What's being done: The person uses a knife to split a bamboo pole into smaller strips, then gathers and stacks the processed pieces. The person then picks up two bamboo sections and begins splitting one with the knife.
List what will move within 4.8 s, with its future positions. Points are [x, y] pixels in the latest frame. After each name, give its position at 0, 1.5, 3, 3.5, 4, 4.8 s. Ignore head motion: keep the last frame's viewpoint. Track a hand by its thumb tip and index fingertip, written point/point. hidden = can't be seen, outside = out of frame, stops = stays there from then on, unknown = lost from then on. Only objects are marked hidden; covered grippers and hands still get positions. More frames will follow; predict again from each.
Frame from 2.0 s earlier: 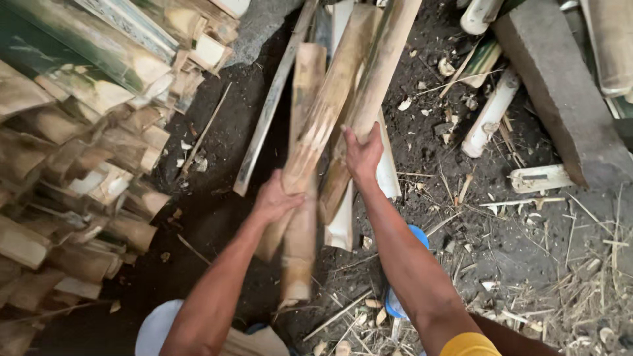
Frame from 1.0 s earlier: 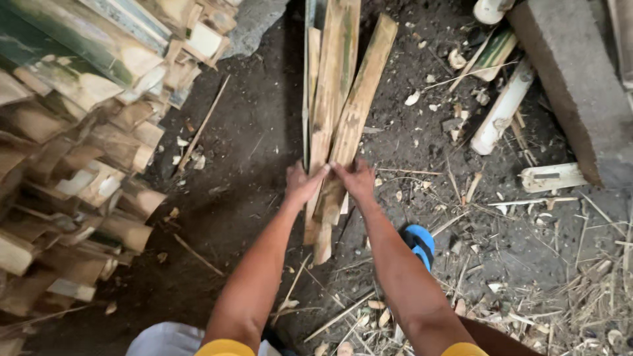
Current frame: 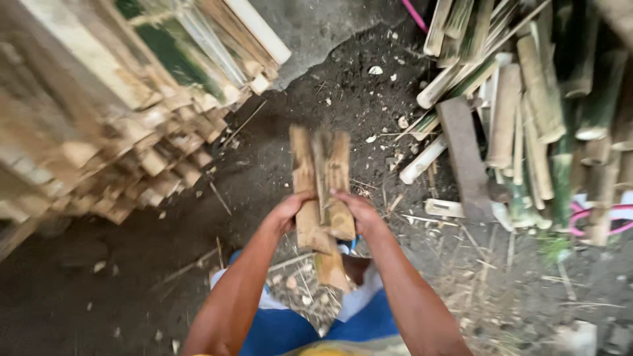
bundle of split bamboo slats: [320, 198] [90, 181] [34, 176] outside outside outside
left hand: [314, 193]/[321, 196] [154, 259]/[152, 209] [107, 257]/[106, 206] [62, 175]/outside [134, 113]/[102, 84] [110, 89]/[86, 65]
right hand: [333, 192]/[329, 194] [169, 245]/[195, 212] [106, 245]/[139, 205] [81, 152]/[88, 79] [137, 91]/[140, 51] [165, 78]/[182, 51]

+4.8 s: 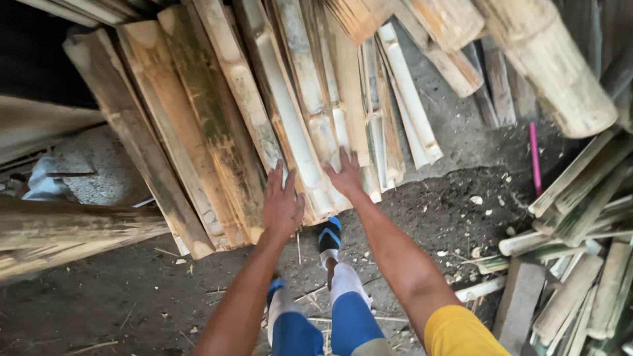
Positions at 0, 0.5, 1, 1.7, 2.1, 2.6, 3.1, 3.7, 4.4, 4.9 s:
bundle of split bamboo slats: [292, 109] [292, 111] [306, 114] [306, 114] hidden hidden hidden hidden hidden hidden
left hand: [302, 195]/[292, 169] [294, 203]/[291, 178] [310, 218]/[308, 192] outside outside outside outside outside outside outside
right hand: [324, 167]/[344, 147] [317, 178]/[331, 156] [328, 194]/[339, 187] outside outside outside outside outside outside outside

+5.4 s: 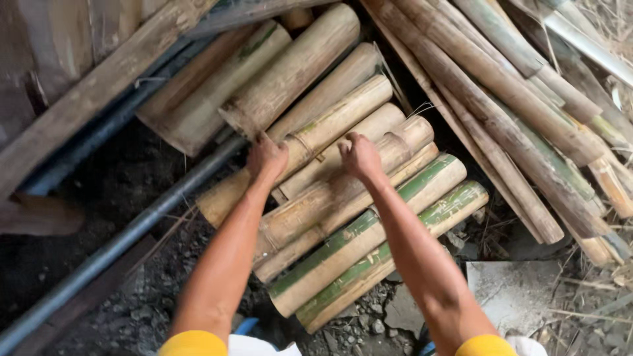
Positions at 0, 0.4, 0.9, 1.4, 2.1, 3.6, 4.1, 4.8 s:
thick hollow bamboo section: [299, 148] [299, 143] [318, 159] [264, 114] outside hidden hidden outside
thick hollow bamboo section: [334, 158] [334, 154] [349, 166] [468, 134] hidden hidden hidden outside
left hand: [281, 141]/[260, 132] [269, 140]/[255, 149] [278, 139]/[264, 143] [281, 124]/[255, 108] outside unknown
right hand: [341, 144]/[348, 137] [365, 130]/[377, 118] [380, 130]/[395, 125] [448, 150]/[478, 141] unknown

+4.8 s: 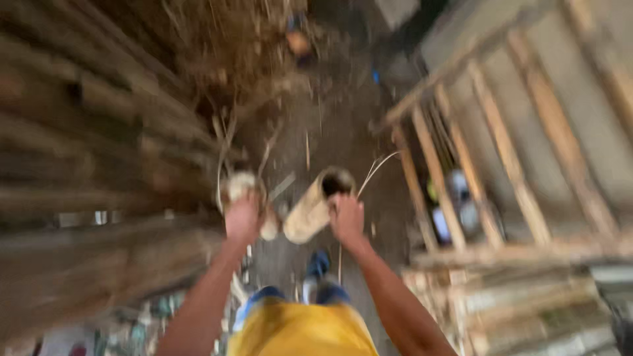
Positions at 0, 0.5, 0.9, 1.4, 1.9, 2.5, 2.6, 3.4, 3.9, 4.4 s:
thick hollow bamboo section: [249, 203] [274, 99] [284, 43] [296, 13] [280, 55] [307, 100] [309, 101] [291, 81] [291, 82] [297, 22]
thick hollow bamboo section: [316, 205] [332, 45] outside outside outside [278, 12] [278, 10] outside stops
blue-handled knife: hidden [282, 35] [282, 35] [282, 35] [282, 35] [277, 37] [276, 37] [269, 39] [278, 45] [274, 11]
left hand: [265, 213]/[256, 201] [293, 104]/[282, 96] [299, 43]/[285, 41] [298, 8]/[288, 18] [316, 52]/[321, 59] [326, 74]/[331, 78] [322, 78]/[336, 85] [303, 65]/[306, 84] [297, 67]/[300, 87] [306, 6]/[309, 31]
right hand: [333, 205]/[334, 194] [340, 73]/[339, 65] [335, 7]/[332, 3] outside [285, 2]/outside [260, 42]/[251, 42] [260, 43]/[251, 39] [282, 31]/[275, 27] [287, 40]/[281, 40] [295, 2]/[290, 3]

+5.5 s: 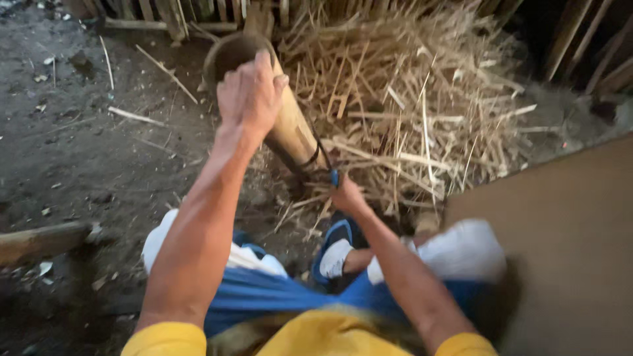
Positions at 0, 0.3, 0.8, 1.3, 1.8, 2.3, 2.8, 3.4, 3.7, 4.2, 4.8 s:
thick hollow bamboo section: [275, 109] [260, 103] [261, 85] [269, 88] [266, 92] [260, 93] [259, 89] [257, 94] [259, 97] [264, 102] [259, 104]
blue-handled knife: [325, 158] [309, 147] [304, 141] [319, 164] [313, 161] [323, 174] [321, 163] [343, 185] [372, 149] [321, 160] [327, 161]
left hand: [283, 79]/[265, 66] [251, 72]/[238, 73] [250, 44]/[231, 48] [267, 39]/[249, 45] [251, 54]/[237, 64] [238, 50]/[225, 63] [241, 47]/[229, 62] [233, 56]/[223, 76] [231, 67]/[218, 49] [250, 60]/[227, 62] [236, 61]/[220, 65]
right hand: [332, 186]/[341, 175] [311, 174]/[317, 158] [310, 167]/[321, 155] [320, 181]/[327, 173] [311, 181]/[319, 170] [325, 195]/[331, 189] [319, 182]/[326, 173] [342, 201]/[351, 190] [363, 176]/[372, 175] [320, 185]/[329, 169] [322, 177]/[326, 174]

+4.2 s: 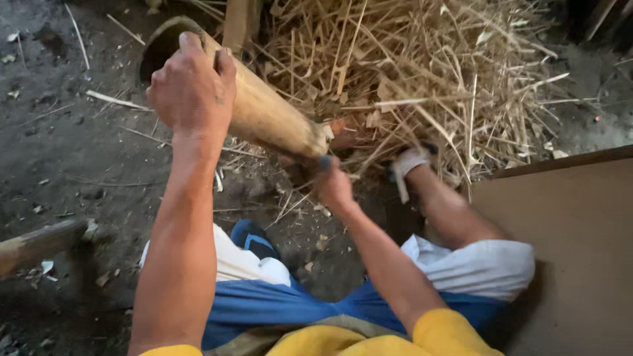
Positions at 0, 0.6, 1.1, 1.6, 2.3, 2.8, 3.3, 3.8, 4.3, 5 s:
thick hollow bamboo section: [247, 101] [243, 101] [238, 106] [246, 108] [227, 112] [229, 115] [237, 105] [236, 99] [222, 97] [224, 96]
blue-handled knife: [320, 150] [327, 151] [332, 158] [322, 146] [332, 161] [300, 136] [290, 129] [319, 151] [316, 142] [308, 149]
left hand: [225, 49]/[197, 54] [209, 50]/[190, 57] [200, 61]/[175, 67] [220, 59]/[200, 72] [181, 66]/[162, 78] [206, 82]/[185, 86] [224, 62]/[193, 65] [212, 52]/[188, 63] [191, 44]/[165, 58] [200, 57]/[173, 64]
right hand: [320, 178]/[330, 159] [323, 168]/[327, 164] [335, 172]/[342, 168] [326, 177]/[334, 169] [329, 181]/[337, 170] [306, 166]/[315, 152] [306, 168]/[313, 156] [313, 178]/[325, 166] [313, 165]/[324, 155] [310, 170]/[316, 160]

